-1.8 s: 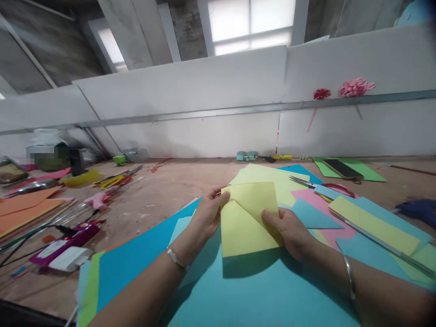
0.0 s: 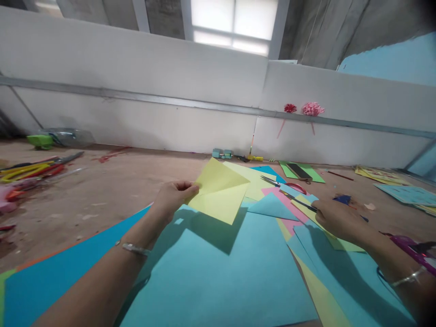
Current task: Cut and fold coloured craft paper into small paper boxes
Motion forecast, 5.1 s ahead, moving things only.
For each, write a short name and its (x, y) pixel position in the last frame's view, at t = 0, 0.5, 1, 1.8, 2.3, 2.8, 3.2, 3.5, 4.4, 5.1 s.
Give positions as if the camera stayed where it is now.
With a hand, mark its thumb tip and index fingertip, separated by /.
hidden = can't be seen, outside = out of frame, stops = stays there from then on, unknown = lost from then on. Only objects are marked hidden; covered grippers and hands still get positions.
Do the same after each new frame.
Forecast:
yellow creased paper square: (219, 191) (213, 185) (210, 183) (218, 214) (217, 210) stops
slim craft knife: (303, 204) (261, 197) (252, 209) (257, 220) (252, 225) (254, 228) (255, 229) (254, 230) (252, 233) (242, 237)
left hand: (203, 189)/(198, 191) (196, 182)/(191, 188) (192, 182)/(188, 188) (197, 219)/(189, 212) (233, 228)/(239, 215) stops
right hand: (319, 215)/(323, 220) (269, 201)/(261, 198) (265, 213)/(253, 211) (258, 221)/(251, 222) (261, 224)/(250, 227) (267, 228)/(257, 234) (266, 231)/(261, 240) (266, 232)/(261, 242) (267, 239)/(257, 245) (256, 242)/(244, 248)

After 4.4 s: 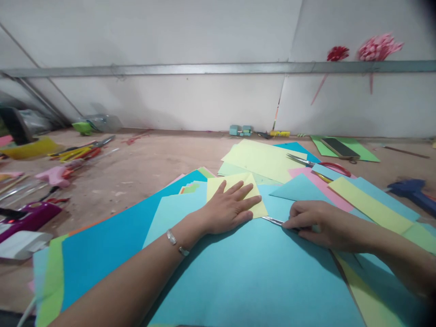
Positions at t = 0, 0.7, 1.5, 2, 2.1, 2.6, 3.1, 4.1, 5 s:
light blue folded paper square: (300, 189) (300, 189) (300, 189) (300, 189) (300, 189) (300, 189) (300, 191) (265, 194) (244, 183)
slim craft knife: (278, 223) (266, 226) (260, 228) (236, 230) (232, 231) (257, 225) (325, 175) (280, 224) (299, 173)
right hand: (297, 230)/(283, 235) (283, 232)/(267, 236) (276, 232)/(261, 238) (251, 237)/(238, 243) (243, 237)/(233, 243) (283, 217)/(266, 222) (313, 186)/(312, 181) (283, 209)/(273, 208) (313, 184)/(298, 178)

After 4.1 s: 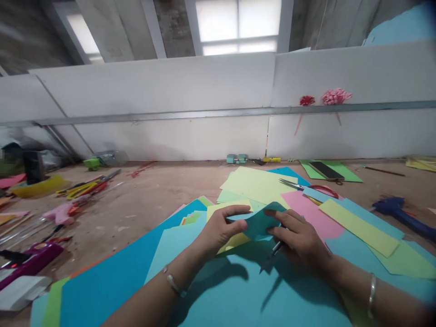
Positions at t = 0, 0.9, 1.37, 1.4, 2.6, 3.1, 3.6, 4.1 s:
light blue folded paper square: (259, 221) (240, 210) (240, 217) (240, 217) (247, 231) stops
slim craft knife: (275, 250) (289, 198) (280, 207) (281, 207) (276, 233) (278, 239) (264, 249) (258, 255)
left hand: (251, 219)/(250, 212) (229, 201)/(222, 209) (231, 204)/(223, 213) (232, 204)/(223, 213) (252, 246)/(247, 227) (255, 250)/(258, 227) unknown
right hand: (277, 234)/(267, 234) (302, 208)/(289, 203) (288, 207)/(280, 201) (288, 208)/(280, 202) (284, 228)/(272, 233) (282, 239)/(273, 242) (279, 251)/(269, 258) (267, 258)/(262, 266)

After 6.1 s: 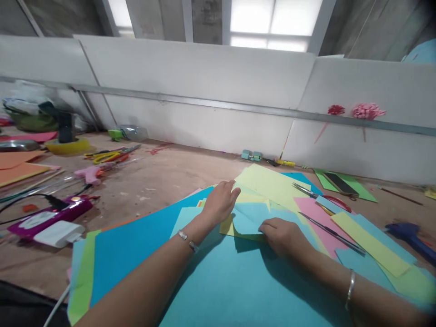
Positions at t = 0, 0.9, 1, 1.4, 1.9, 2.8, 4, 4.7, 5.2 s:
light blue folded paper square: (251, 219) (262, 217) (262, 217) (254, 214) (261, 227) (262, 222) (264, 220) (280, 221) (282, 219)
left hand: (236, 188)/(235, 182) (262, 209)/(248, 189) (261, 211)/(253, 194) (246, 192)/(242, 189) (269, 214)/(265, 209) (262, 225)/(263, 201) (271, 228)/(265, 198) (274, 224)/(270, 222) (272, 215)/(260, 216)
right hand: (266, 230)/(263, 236) (280, 231)/(270, 227) (277, 232)/(268, 228) (282, 229)/(272, 229) (280, 223)/(273, 222) (277, 218)/(273, 212) (274, 225)/(271, 229) (294, 203)/(289, 208) (299, 203)/(294, 206)

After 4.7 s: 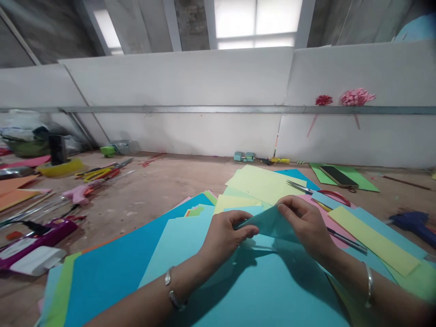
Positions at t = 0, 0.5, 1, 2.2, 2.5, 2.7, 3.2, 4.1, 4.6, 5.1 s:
light blue folded paper square: (271, 224) (271, 222) (269, 217) (248, 212) (251, 235) (251, 239) (252, 233) (255, 226) stops
slim craft knife: (346, 241) (346, 241) (346, 241) (332, 233) (331, 232) (328, 229) (283, 230) (285, 248) (284, 250) (282, 251)
left hand: (260, 229)/(257, 227) (256, 220)/(245, 221) (252, 210)/(243, 212) (239, 205)/(239, 206) (231, 225)/(241, 219) (234, 229)/(251, 231) (242, 237)/(253, 241) (260, 254)/(256, 254) (257, 252)/(260, 244) (255, 256)/(262, 244)
right hand: (279, 204)/(276, 210) (283, 204)/(280, 207) (284, 199)/(281, 205) (280, 212)/(281, 215) (330, 223)/(323, 224) (336, 223)/(327, 226) (303, 233)/(299, 235) (312, 253)/(307, 255) (310, 257)/(308, 260) (305, 257)/(298, 262)

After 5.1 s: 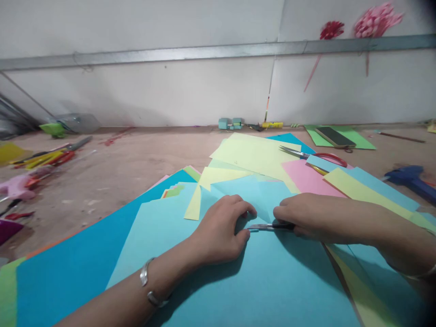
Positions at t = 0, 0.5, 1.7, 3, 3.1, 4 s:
slim craft knife: (275, 227) (272, 227) (266, 226) (267, 230) (268, 230) (260, 221)
left hand: (245, 232)/(253, 218) (251, 224)/(253, 218) (252, 225)/(253, 218) (253, 226)/(252, 219) (253, 226)/(252, 219) (243, 217)/(237, 218)
right hand: (300, 226)/(293, 232) (289, 233)/(283, 233) (278, 223)/(276, 230) (286, 234)/(278, 236) (285, 233)/(279, 235) (270, 221)/(264, 227)

